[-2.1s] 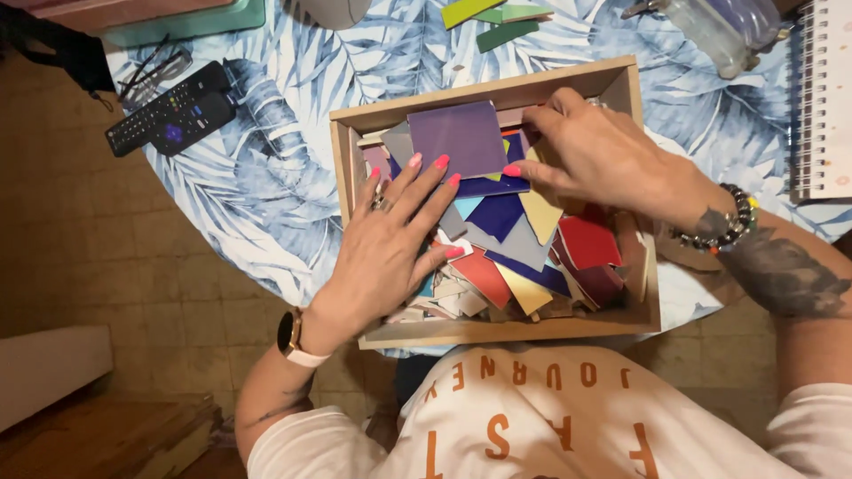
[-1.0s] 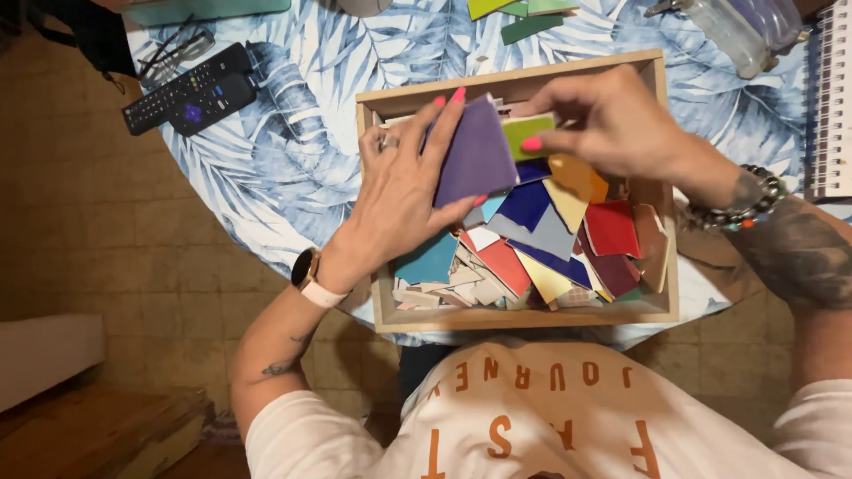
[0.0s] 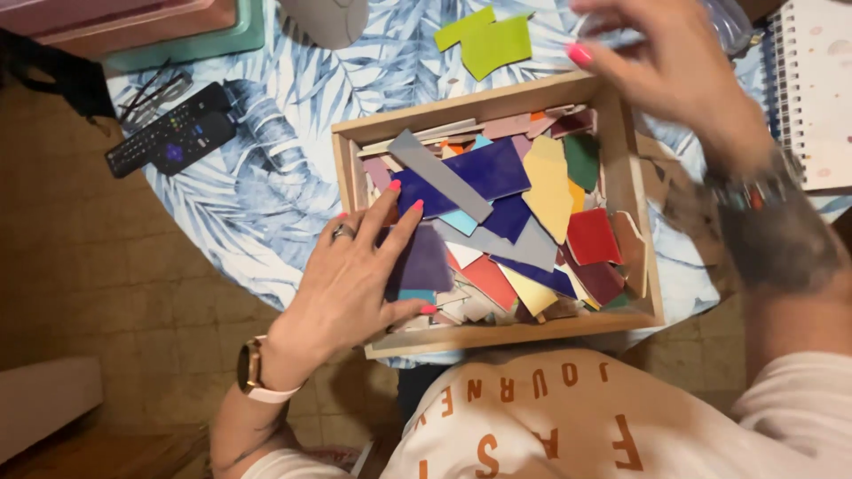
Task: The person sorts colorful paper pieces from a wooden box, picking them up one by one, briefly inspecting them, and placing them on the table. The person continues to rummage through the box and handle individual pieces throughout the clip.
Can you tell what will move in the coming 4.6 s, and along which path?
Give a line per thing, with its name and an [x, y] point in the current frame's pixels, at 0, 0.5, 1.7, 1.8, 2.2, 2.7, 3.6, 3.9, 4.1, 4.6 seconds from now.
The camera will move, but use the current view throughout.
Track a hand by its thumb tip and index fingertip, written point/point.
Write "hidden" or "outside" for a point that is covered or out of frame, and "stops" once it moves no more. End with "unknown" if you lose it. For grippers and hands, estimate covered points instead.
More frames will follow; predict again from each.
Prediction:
purple square tile: [415, 259] [440, 277] stops
dark green leaf-shaped piece: [582, 160] [582, 160] [653, 16] outside [597, 8] [529, 131] [508, 144] [520, 120] [528, 105] [545, 69]
long pale yellow piece: [547, 186] [574, 177] [526, 175] [523, 172] [517, 170] [565, 199] [565, 199] [565, 199] [565, 199] [554, 196]
large grey angular piece: [516, 243] [549, 252] [545, 240] [543, 238] [541, 233] [534, 241] [534, 241] [534, 241] [534, 241] hidden
left hand: [426, 305]/[416, 207] [577, 254]/[603, 184] [534, 279]/[542, 211] [537, 280]/[541, 212] [530, 281]/[539, 205] [438, 98]/[550, 69] [526, 138]/[528, 128] [492, 118]/[488, 104] [535, 184]/[549, 166] [556, 268]/[575, 209]
right hand: [574, 51]/[573, 9] [680, 185]/[679, 171] [638, 36]/[639, 21] outside outside [501, 138]/[514, 43] [509, 122]/[499, 111] unknown

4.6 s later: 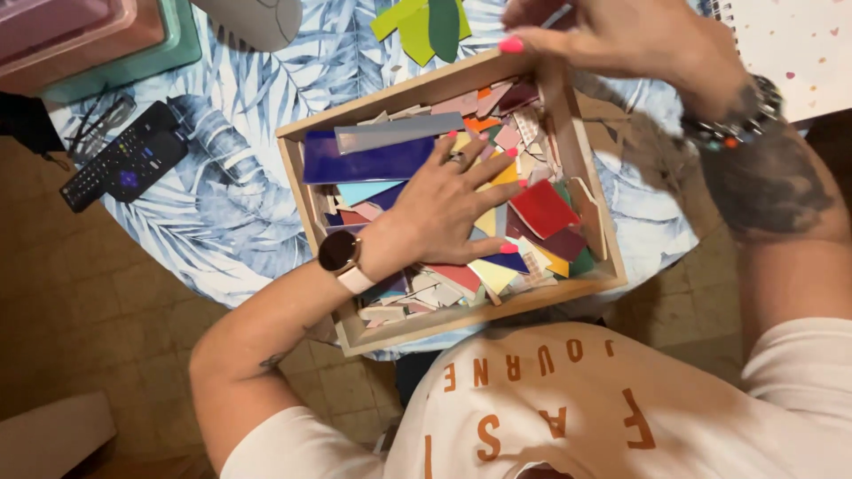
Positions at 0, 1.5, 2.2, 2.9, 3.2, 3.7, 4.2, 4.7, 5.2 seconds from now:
red square piece: [543, 209] [550, 197] [529, 208] [475, 133] [479, 129] [485, 121] [492, 112] stops
long pale yellow piece: [490, 180] hidden hidden hidden hidden [414, 157] [432, 169] stops
large grey angular piece: hidden [457, 225] [470, 256] [475, 251] [484, 245] [393, 220] stops
left hand: [508, 250]/[520, 189] [547, 216]/[502, 156] [462, 248]/[446, 220] [476, 252]/[447, 210] [462, 236]/[491, 197] [530, 259]/[550, 206] [511, 271]/[507, 218] [512, 280]/[501, 227] [522, 285]/[510, 205]
right hand: [514, 55]/[521, 41] [583, 264]/[549, 172] [565, 241]/[518, 160] [513, 167]/[512, 143] [483, 150]/[489, 135] [455, 143]/[477, 130] [534, 203]/[543, 185] [548, 214]/[528, 201] [555, 205]/[567, 212]

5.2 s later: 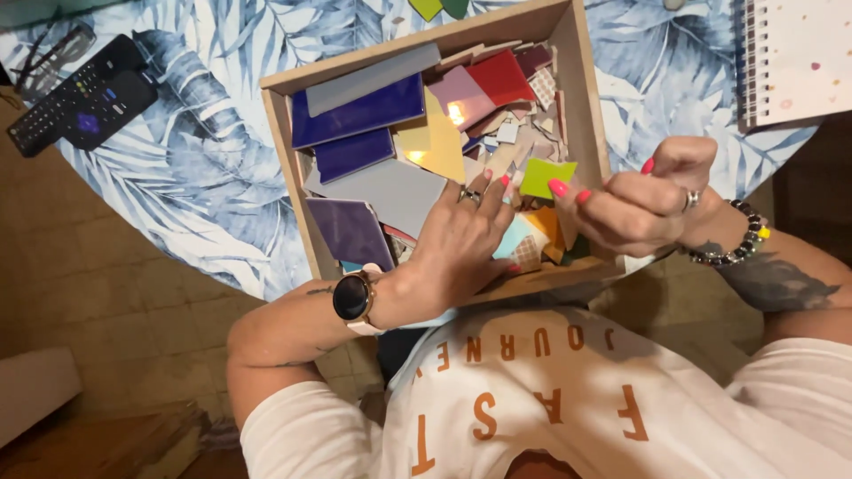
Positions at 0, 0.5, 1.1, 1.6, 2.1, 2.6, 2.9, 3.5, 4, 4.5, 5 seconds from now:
small lime green square piece: [547, 178] [521, 128] [491, 71] stops
broad pale yellow piece: hidden hidden hidden [530, 136] [326, 117] stops
small dark green shard: hidden hidden hidden hidden hidden hidden hidden [527, 175] [509, 184] hidden hidden
left hand: [518, 272]/[514, 187] [516, 271]/[501, 207] [514, 268]/[503, 205] [514, 264]/[515, 189] [514, 270]/[504, 198] [512, 269]/[497, 214] [512, 269]/[498, 211] [511, 272]/[506, 202] [512, 273]/[512, 191] [510, 273]/[499, 211] [508, 273]/[498, 208]
right hand: [569, 192]/[582, 201] [570, 144]/[562, 116] [571, 245]/[554, 207] [566, 159]/[600, 149] [464, 158]/[439, 153] [563, 175]/[530, 168] [545, 153]/[532, 148] [549, 174]/[565, 186] [544, 185]/[547, 191] [531, 121]/[528, 110] [520, 167]/[543, 145]

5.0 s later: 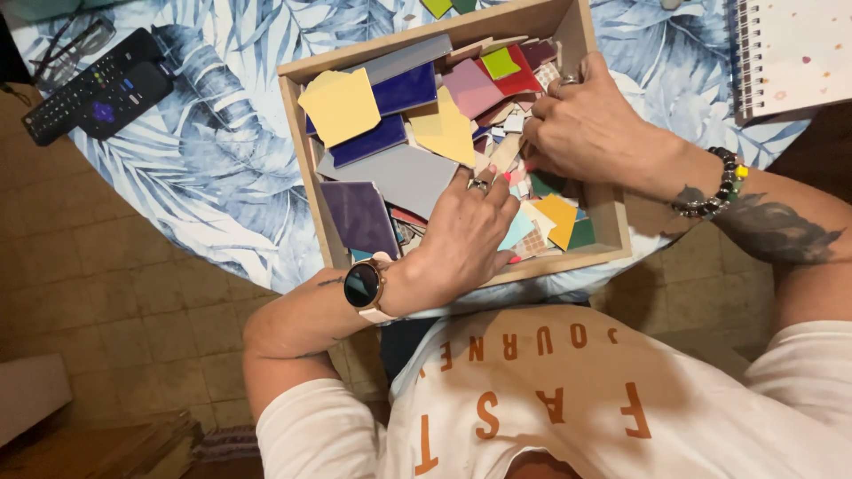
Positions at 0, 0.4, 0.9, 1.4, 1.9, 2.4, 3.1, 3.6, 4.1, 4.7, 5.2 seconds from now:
small teal triangular piece: hidden hidden hidden [531, 130] [525, 105] [336, 166] hidden hidden hidden hidden hidden
left hand: [514, 258]/[505, 194] [515, 257]/[505, 194] [515, 256]/[506, 195] [516, 259]/[506, 197] [514, 258]/[502, 202] [518, 254]/[513, 193] [490, 233]/[502, 200] [481, 239]/[493, 215] [471, 244]/[481, 225] [470, 247]/[480, 225] [473, 248]/[488, 222]
right hand: [525, 155]/[548, 133] [525, 144]/[550, 122] [539, 129]/[548, 117] [548, 150]/[526, 122] [522, 126]/[503, 111] [461, 199]/[415, 137] [542, 242]/[537, 195] [531, 180]/[535, 166] [514, 238]/[499, 209] [519, 251]/[514, 178] [520, 243]/[518, 218]

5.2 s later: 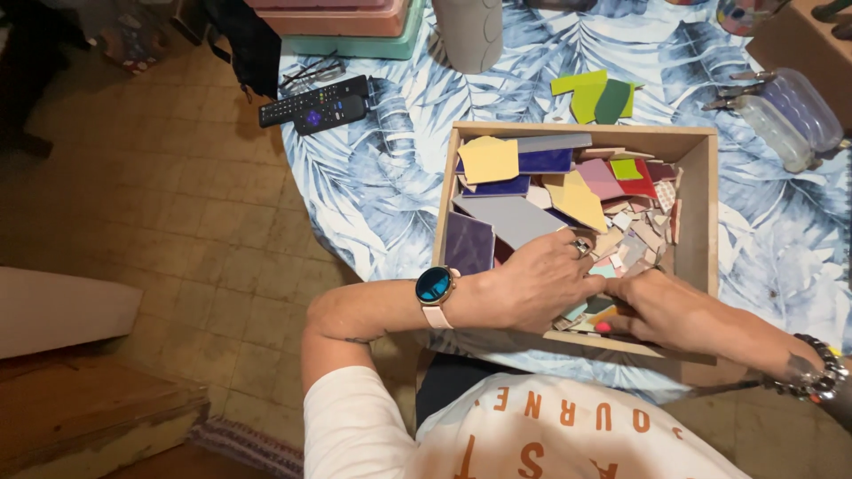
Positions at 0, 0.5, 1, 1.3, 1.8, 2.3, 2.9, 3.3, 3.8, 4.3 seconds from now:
bunch of orange, green and maroon pieces: [606, 314] [667, 206] [595, 170] [561, 183] [575, 190] [562, 189] [584, 146] [589, 147] [535, 150] [489, 152]
left hand: [568, 302]/[587, 284] [586, 322]/[608, 283] [567, 149]/[628, 170] [536, 124]/[622, 144] [565, 166]/[607, 139] [568, 166]/[596, 141] [542, 123]/[622, 166] [554, 134]/[621, 172] [589, 372]/[613, 323] [598, 314]/[606, 291]
right hand: [605, 321]/[608, 300] [663, 219]/[645, 197] [618, 182]/[614, 157] [603, 173]/[588, 157] [581, 205]/[592, 117] [602, 189]/[584, 162] [613, 135]/[597, 119] [616, 134]/[601, 125] [534, 164]/[510, 143] unknown

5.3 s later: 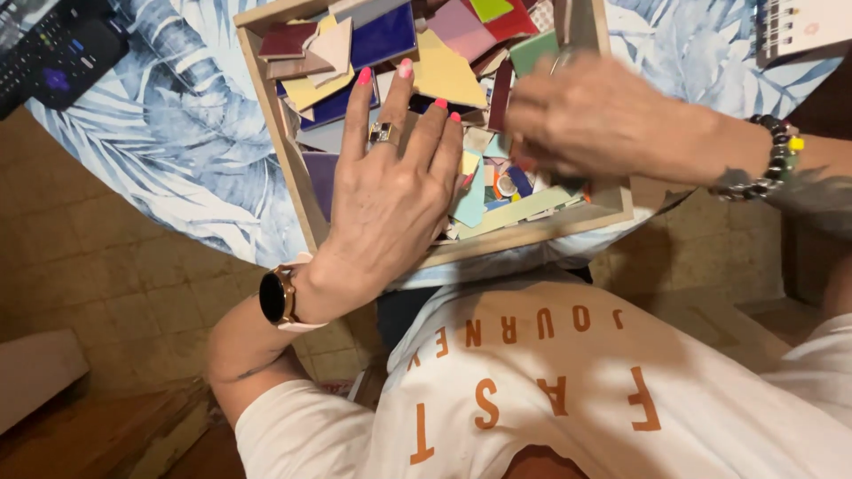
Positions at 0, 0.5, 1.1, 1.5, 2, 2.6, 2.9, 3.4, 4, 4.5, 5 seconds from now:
long pale green strip: [516, 213] [497, 219] [491, 171] [491, 190] [491, 207] [501, 161] [521, 133] [515, 135] [561, 134] stops
left hand: [464, 170]/[456, 120] [473, 213]/[480, 191] [424, 205]/[446, 194] [428, 217]/[434, 215] [395, 209]/[430, 195] [401, 219]/[432, 193] [413, 216]/[422, 200] [416, 217]/[416, 206] [411, 214]/[414, 207] [402, 209]/[419, 204] [398, 206]/[425, 194]
right hand: [517, 144]/[525, 115] [528, 211]/[520, 188] [552, 140]/[517, 138] [572, 136]/[552, 141] [561, 191]/[544, 187] [554, 152]/[574, 151] [555, 134]/[601, 126] [557, 123]/[573, 117] [510, 181]/[494, 172] [470, 212]/[479, 221] [447, 220]/[457, 233]

